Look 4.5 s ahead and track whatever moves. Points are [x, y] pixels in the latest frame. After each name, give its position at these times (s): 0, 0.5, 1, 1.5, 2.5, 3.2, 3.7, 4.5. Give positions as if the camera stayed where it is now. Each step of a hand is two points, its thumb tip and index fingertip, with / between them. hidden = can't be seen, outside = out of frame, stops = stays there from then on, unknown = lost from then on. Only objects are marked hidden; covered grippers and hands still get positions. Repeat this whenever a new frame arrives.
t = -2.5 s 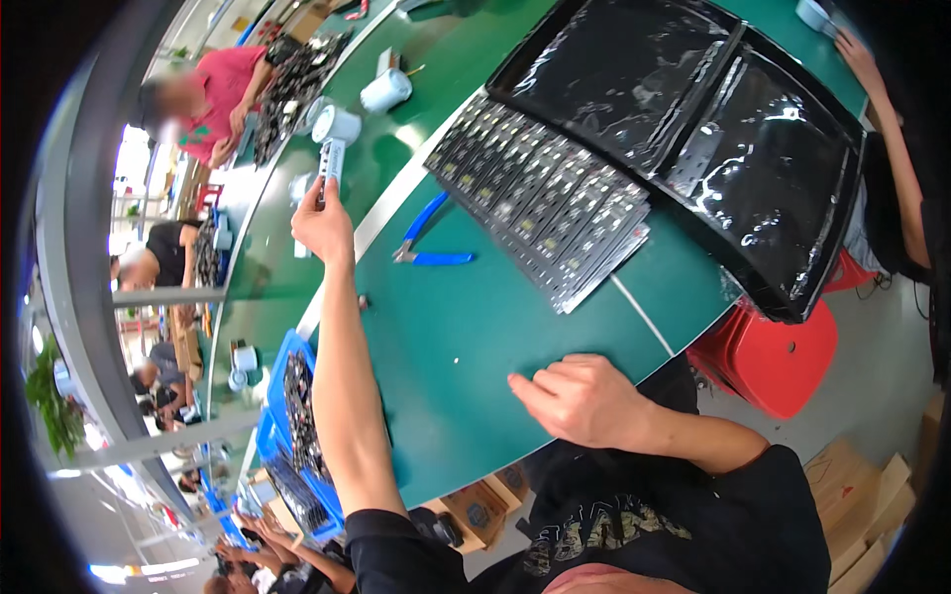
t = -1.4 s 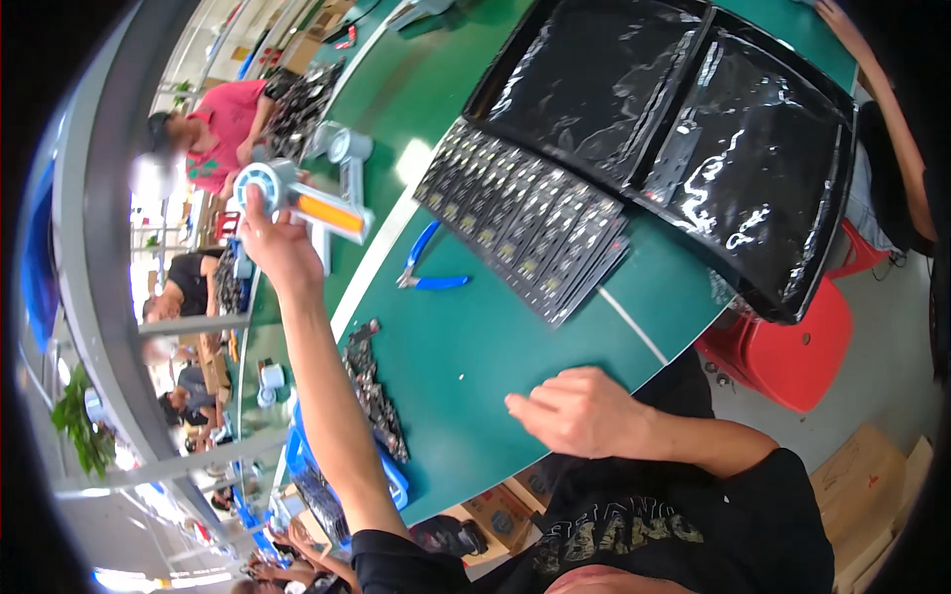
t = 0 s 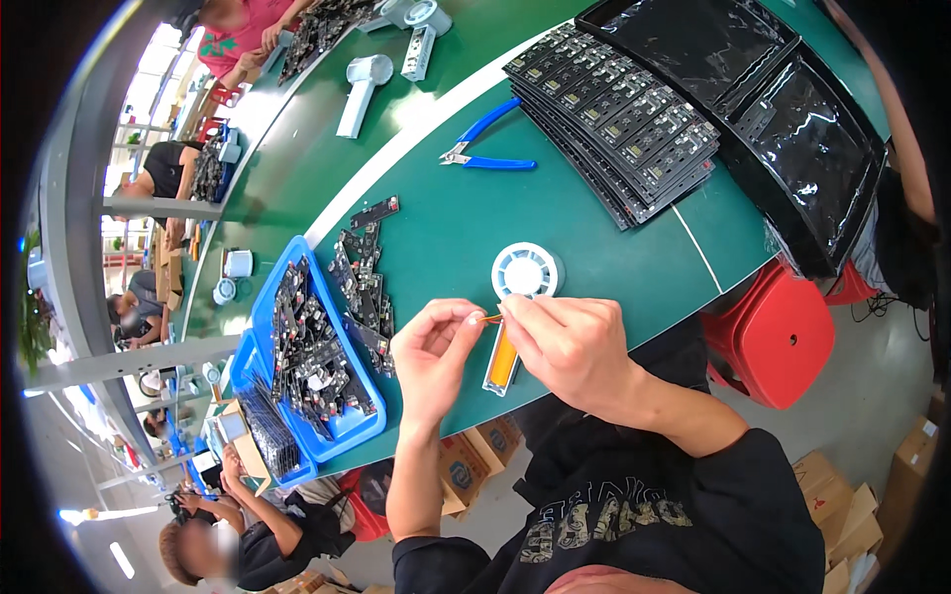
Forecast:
narrow black circuit board: hidden hidden hidden [370, 351] [440, 317] [438, 335] [462, 367] [479, 366]
left hand: [475, 320]/[471, 308] [487, 357]/[477, 346] [355, 352]/[355, 337] [380, 348]/[355, 326] [421, 341]/[415, 297] [426, 333]/[425, 332] [475, 363]/[454, 327] [489, 359]/[476, 331]
right hand: [509, 323]/[517, 314] [521, 356]/[510, 336] [523, 353]/[510, 340] [513, 343]/[509, 331] [518, 351]/[509, 339] [514, 348]/[510, 333] [510, 355]/[509, 340] [510, 355]/[512, 338]

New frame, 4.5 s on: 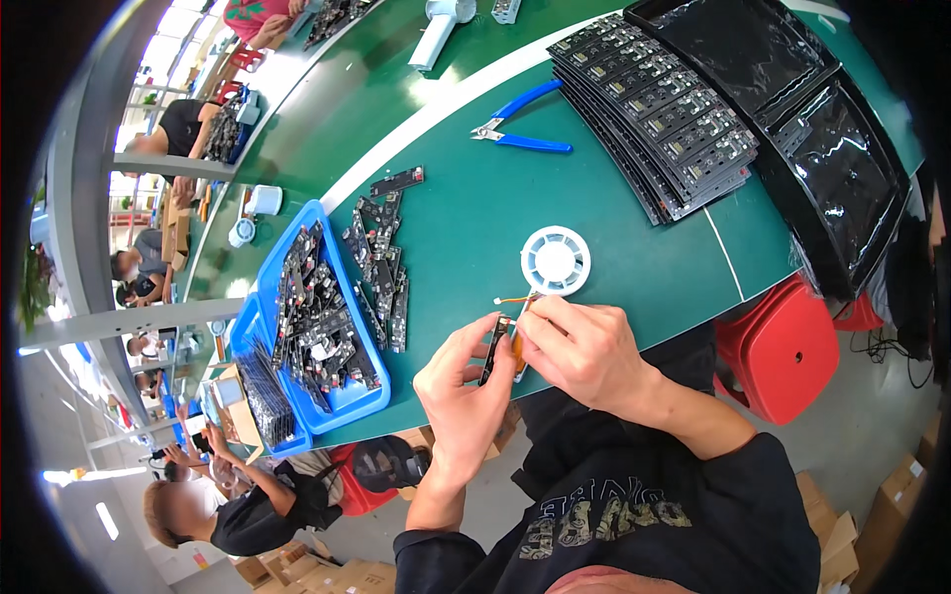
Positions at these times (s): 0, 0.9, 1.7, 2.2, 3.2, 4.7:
light blue handheld fan housing: [547, 287] [549, 284] [561, 272] [565, 267] [561, 269] [549, 268]
narrow black circuit board: [493, 349] [495, 351] [511, 341] [522, 330] [515, 329] hidden
left hand: [504, 342]/[494, 312] [508, 339]/[499, 314] [521, 327]/[508, 305] [522, 331]/[518, 309] [524, 321]/[519, 306] [514, 328]/[510, 308]
right hand: [527, 340]/[531, 322] [530, 339]/[532, 322] [541, 318]/[540, 308] [552, 313]/[543, 304] [548, 315]/[537, 309] [538, 307]/[534, 300]

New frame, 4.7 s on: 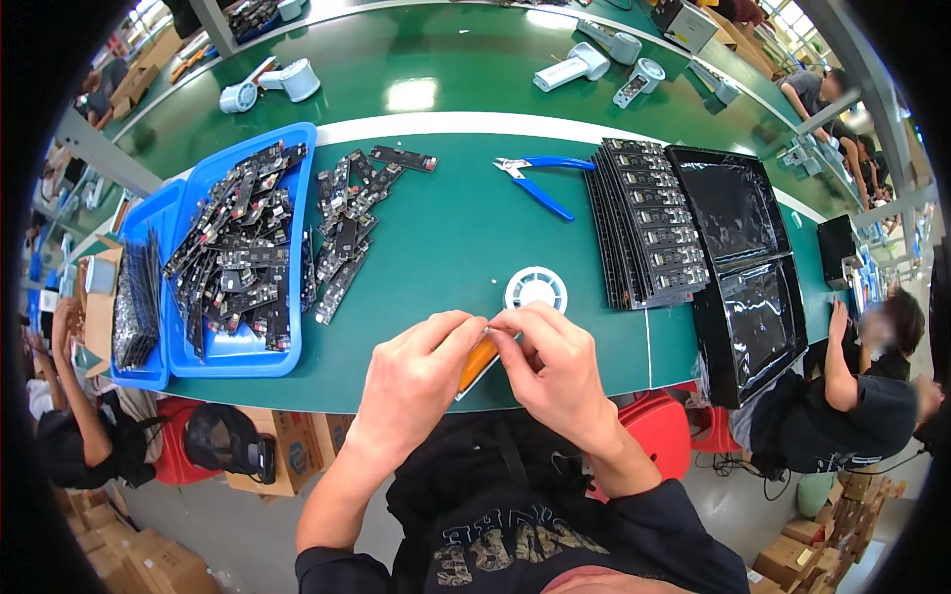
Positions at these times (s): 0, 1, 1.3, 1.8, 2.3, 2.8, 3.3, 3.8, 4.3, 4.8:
light blue handheld fan housing: [525, 303] [525, 307] [525, 306] [524, 303] [525, 309] [521, 309] [514, 318] [530, 319] [522, 321] [503, 319]
narrow black circuit board: hidden [455, 351] [456, 349] [457, 356] [462, 356] [463, 353] [473, 362] [484, 371] [502, 361] [527, 348]
left hand: [464, 344]/[476, 323] [469, 339]/[474, 308] [470, 337]/[478, 309] [473, 336]/[479, 317] [478, 338]/[479, 322] [474, 336]/[477, 322] [475, 327]/[476, 311] [493, 359]/[494, 325] [493, 358]/[487, 319] [488, 350]/[470, 317]
right hand: [497, 333]/[499, 325] [497, 337]/[499, 332] [497, 335]/[498, 332] [497, 329]/[498, 326] [498, 338]/[497, 326] [493, 333]/[493, 328] [504, 337]/[510, 328] [517, 348]/[516, 335] [538, 364]/[531, 330] [546, 374]/[540, 352]

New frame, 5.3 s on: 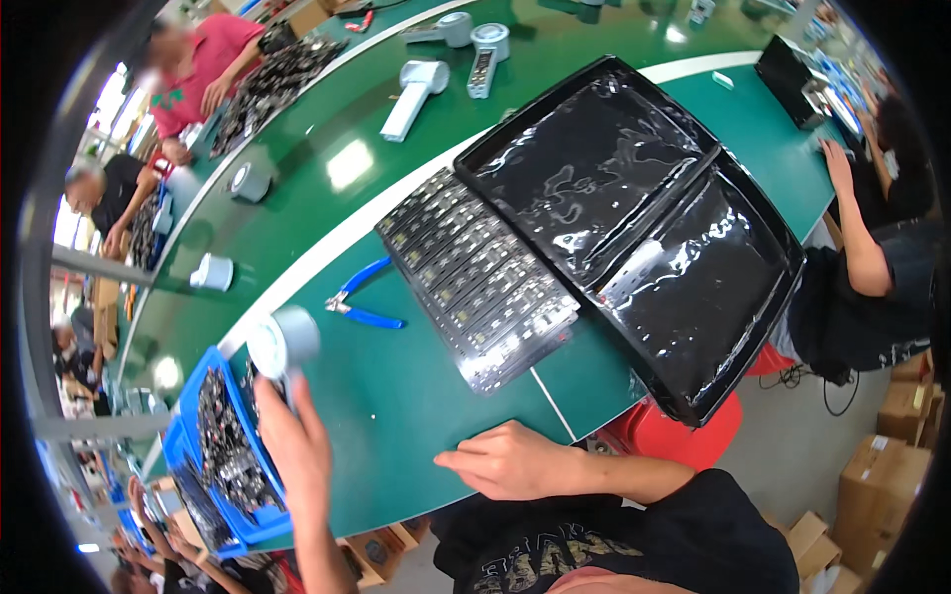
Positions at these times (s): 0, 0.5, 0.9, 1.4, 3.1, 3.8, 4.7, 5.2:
light blue handheld fan housing: [281, 356] [327, 119] [328, 154] stops
light blue handheld fan housing: [416, 94] [416, 94] [429, 84] [323, 123] [383, 438] stops
narrow black circuit board: [339, 390] [314, 264] [308, 177] stops
left hand: [296, 381]/[271, 365] [330, 133]/[300, 131] [430, 110]/[400, 108] [320, 172]/[300, 162] [374, 478]/[359, 469] [374, 473]/[351, 458] [289, 362]/[270, 346] [259, 372]/[254, 350]
right hand: [463, 472]/[445, 458] [454, 461]/[441, 443] [453, 453]/[441, 436] [466, 432]/[455, 422] [393, 478]/[373, 462] [389, 472]/[378, 465] [398, 466]/[378, 461] [394, 463]/[380, 463]

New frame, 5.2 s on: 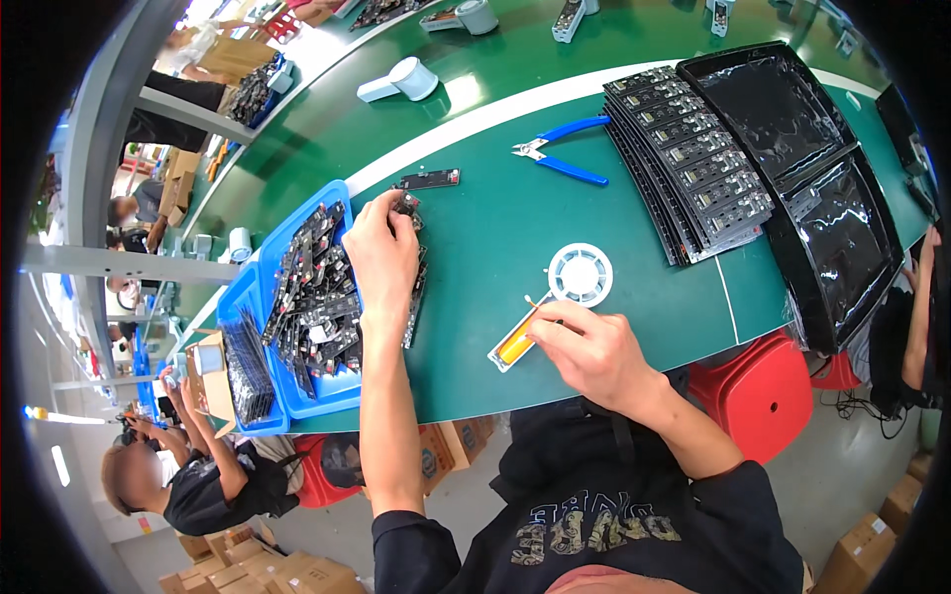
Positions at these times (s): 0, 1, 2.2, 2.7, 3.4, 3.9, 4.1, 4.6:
light blue handheld fan housing: [560, 297] [561, 293] [563, 291] [564, 288] [576, 283] [570, 284] [568, 290] [563, 289]
narrow black circuit board: [403, 206] [494, 348] [498, 349] [500, 346] [509, 347] [516, 348] [498, 340] [489, 333]
left hand: [396, 211]/[395, 188] [502, 339]/[496, 310] [511, 337]/[505, 312] [510, 333]/[514, 309] [530, 332]/[531, 312] [523, 327]/[523, 309] [517, 324]/[516, 301] [503, 320]/[496, 296]
right hand: [543, 337]/[535, 328] [531, 339]/[530, 322] [529, 338]/[531, 321] [533, 333]/[535, 321] [551, 321]/[546, 315] [544, 324]/[538, 314] [547, 328]/[544, 311] [533, 325]/[527, 302]

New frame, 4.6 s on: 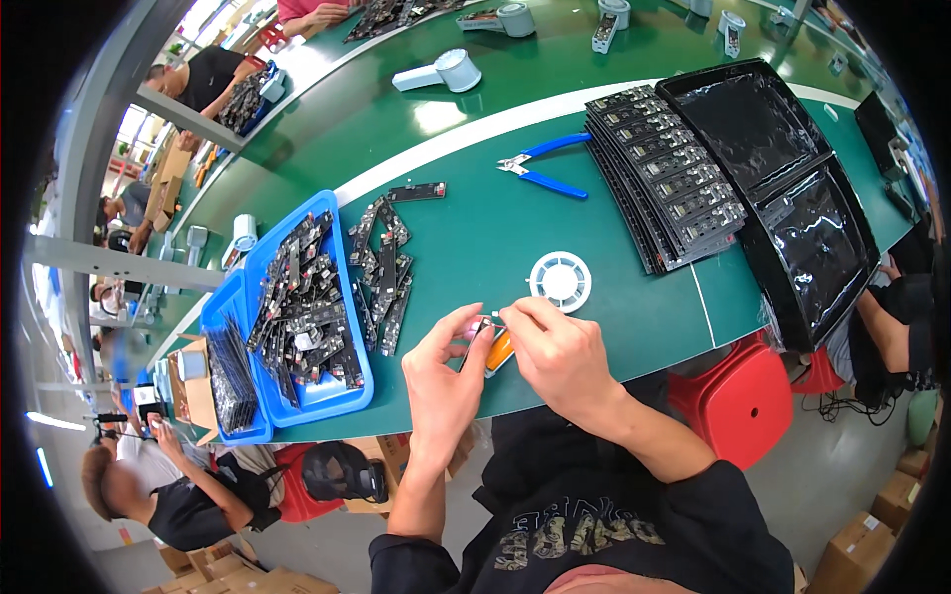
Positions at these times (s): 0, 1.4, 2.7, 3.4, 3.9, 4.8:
narrow black circuit board: [473, 342] hidden [499, 341] [503, 339] [501, 341] [496, 346]
left hand: [486, 328]/[479, 305] [498, 324]/[505, 304] [507, 330]/[502, 310] [502, 330]/[506, 312] [496, 331]/[500, 302] [506, 333]/[493, 338]
right hand: [515, 333]/[509, 310] [534, 327]/[528, 300] [528, 325]/[532, 324] [525, 325]/[531, 321] [525, 325]/[528, 323] [524, 337]/[531, 330]

